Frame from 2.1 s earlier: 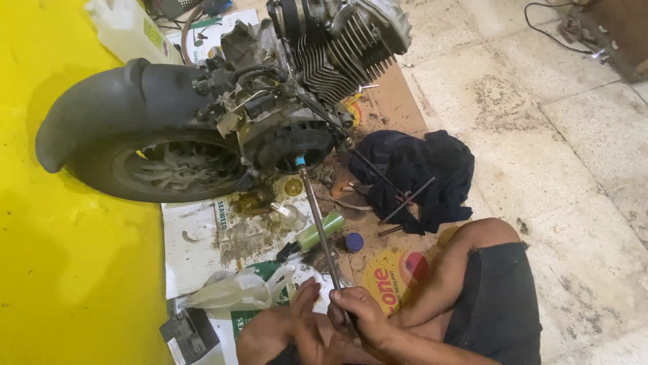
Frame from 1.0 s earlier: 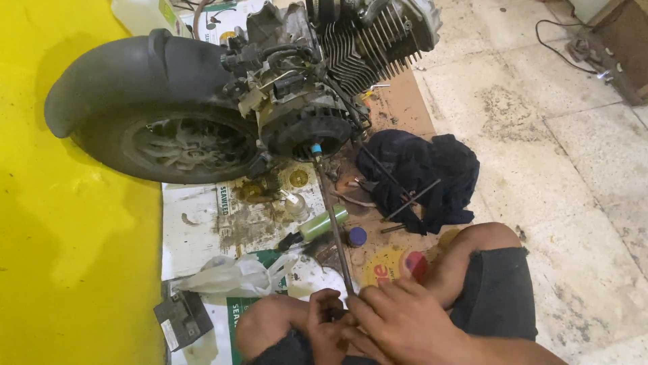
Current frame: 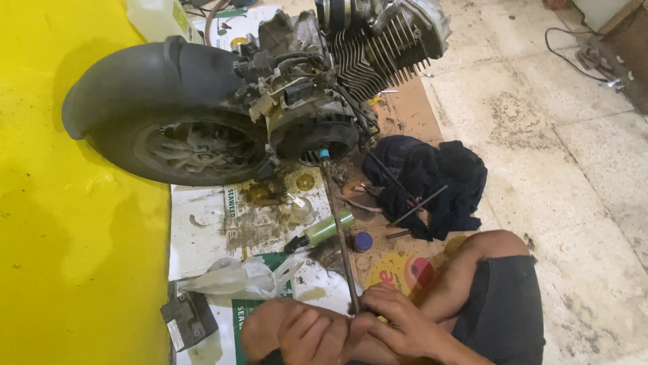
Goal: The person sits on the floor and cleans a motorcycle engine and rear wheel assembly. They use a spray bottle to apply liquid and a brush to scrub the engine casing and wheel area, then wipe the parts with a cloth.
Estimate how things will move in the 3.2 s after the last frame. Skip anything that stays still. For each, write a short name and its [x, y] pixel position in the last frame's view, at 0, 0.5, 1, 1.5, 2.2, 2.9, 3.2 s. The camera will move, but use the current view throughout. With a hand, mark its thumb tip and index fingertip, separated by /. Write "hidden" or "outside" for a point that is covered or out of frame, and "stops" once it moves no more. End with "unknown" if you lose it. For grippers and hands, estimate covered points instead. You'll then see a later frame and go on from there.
left hand: [376, 316]/[342, 327] [408, 331]/[386, 329] [409, 315]/[401, 325] [323, 319]/[334, 320] [344, 319]/[355, 315] [448, 307]/[423, 308] [425, 322]/[426, 306]
right hand: [364, 317]/[366, 320] [351, 341]/[361, 357] unknown

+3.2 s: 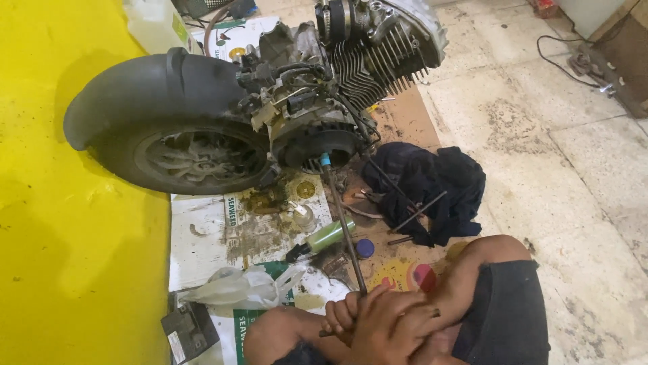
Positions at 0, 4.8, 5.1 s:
long T-handle wrench with blue-banded socket: [348, 240] [343, 241] [354, 253]
left hand: [431, 330]/[431, 314] [362, 336]/[374, 326] [292, 277]/[271, 264]
right hand: [365, 337]/[366, 343] [351, 291]/[357, 310] [364, 313]/[384, 332]

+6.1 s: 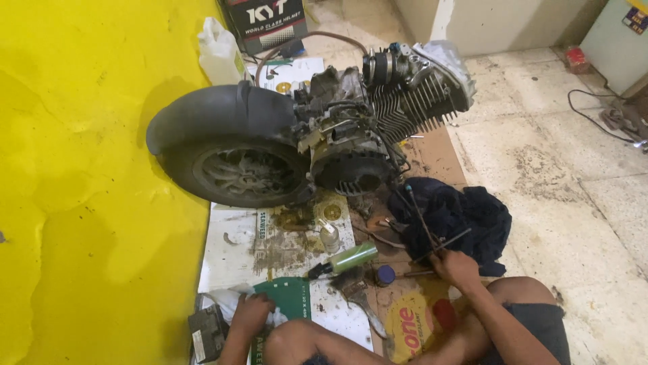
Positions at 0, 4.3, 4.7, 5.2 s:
long T-handle wrench with blue-banded socket: [429, 235] [413, 225] stops
thin dark T-handle wrench: [419, 219] [431, 200] [420, 221] [416, 219]
translucent plastic bag: [227, 305] [215, 293] stops
black wiring harness with connectors and metal bracket: [342, 125] [342, 125] [342, 125] [327, 114]
left hand: [265, 313]/[270, 312] [247, 302]/[266, 293] [295, 196]/[287, 198] [294, 145]/[286, 130]
right hand: [430, 255]/[439, 262] [443, 218]/[457, 231] [442, 218]/[430, 235] [431, 239]/[451, 252]

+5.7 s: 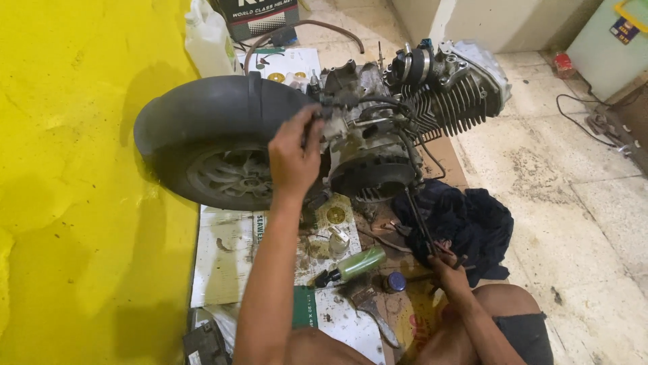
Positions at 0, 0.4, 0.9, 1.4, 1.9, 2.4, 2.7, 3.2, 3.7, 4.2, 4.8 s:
thin dark T-handle wrench: [426, 227] [426, 223] [423, 225] [429, 225] [429, 222] [429, 225] [428, 224] [428, 228] [428, 225] [426, 226] [453, 212]
black wiring harness with connectors and metal bracket: [359, 112] [360, 102] [361, 115] [366, 117] [364, 123] [382, 85] [371, 102] [353, 113] [356, 108] stops
left hand: [320, 122]/[319, 109] [323, 95]/[321, 77] [322, 124]/[318, 111] [342, 138]/[337, 121] [389, 164]/[377, 142] [397, 73]/[383, 71] [382, 125]/[372, 104] [344, 123]/[338, 115] [346, 103]/[341, 93] [340, 93]/[340, 85] [386, 130]/[341, 84]
right hand: [432, 257]/[428, 254] [428, 256]/[426, 250] [422, 256]/[428, 252] [422, 250]/[429, 248] [425, 257]/[432, 251] [424, 259]/[429, 252] [420, 256]/[429, 253] [418, 254]/[429, 250] [415, 253]/[426, 249] [416, 252]/[423, 248] [460, 227]/[458, 229]

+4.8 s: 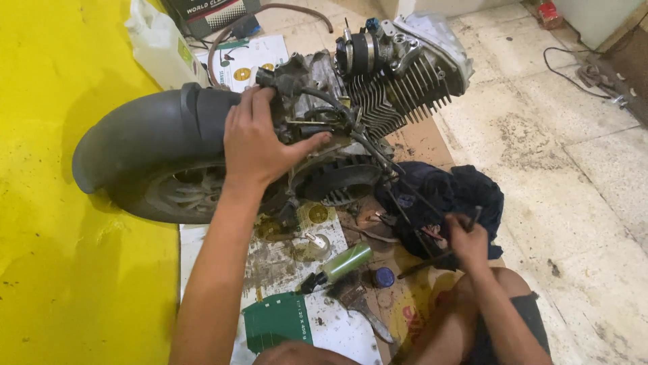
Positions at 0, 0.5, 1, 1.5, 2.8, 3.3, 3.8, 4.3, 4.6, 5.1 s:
thin dark T-handle wrench: [430, 206] [440, 203] [438, 203] [450, 198] stops
left hand: [331, 139]/[274, 93] [322, 139]/[274, 94] [319, 147]/[272, 109] [311, 146]/[271, 107] [313, 146]/[270, 108] [314, 146]/[270, 111] stops
right hand: [442, 219]/[441, 220] [454, 203]/[456, 203] [453, 209]/[477, 199] [407, 122]/[379, 119] [375, 207]/[389, 187] [381, 195]/[390, 190] [380, 192]/[391, 190] [385, 188]/[392, 200] [383, 190]/[394, 197] [383, 190]/[392, 189]

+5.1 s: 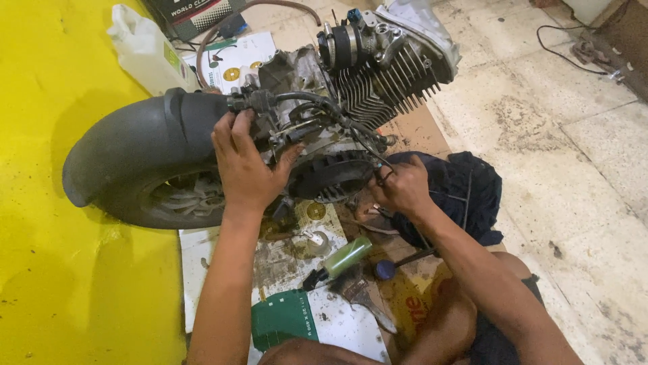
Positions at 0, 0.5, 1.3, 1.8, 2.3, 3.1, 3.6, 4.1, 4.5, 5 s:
black wiring harness with connectors and metal bracket: [298, 112] [297, 109] [287, 100] [273, 65] [279, 75] [260, 111] stops
green spray bottle with black nozzle: [342, 260] [342, 260] [342, 260] [342, 260] [342, 260] [342, 260] [343, 263] [407, 219] [387, 184] [385, 170]
small clear plastic cup: [316, 243] [316, 243] [316, 243] [316, 243] [316, 243] [316, 243] [316, 243] [316, 243] [310, 249] [274, 258]
left hand: [300, 144]/[251, 113] [301, 144]/[250, 112] [275, 119]/[229, 103] [249, 53]/[205, 95] [241, 56]/[228, 87] [255, 186]/[240, 176] [269, 228]/[260, 219] [324, 263]/[322, 239] [306, 254]/[308, 252] [275, 259]/[276, 251]
right hand: [376, 182]/[385, 180] [398, 156]/[405, 149] [426, 63]/[433, 52] unknown

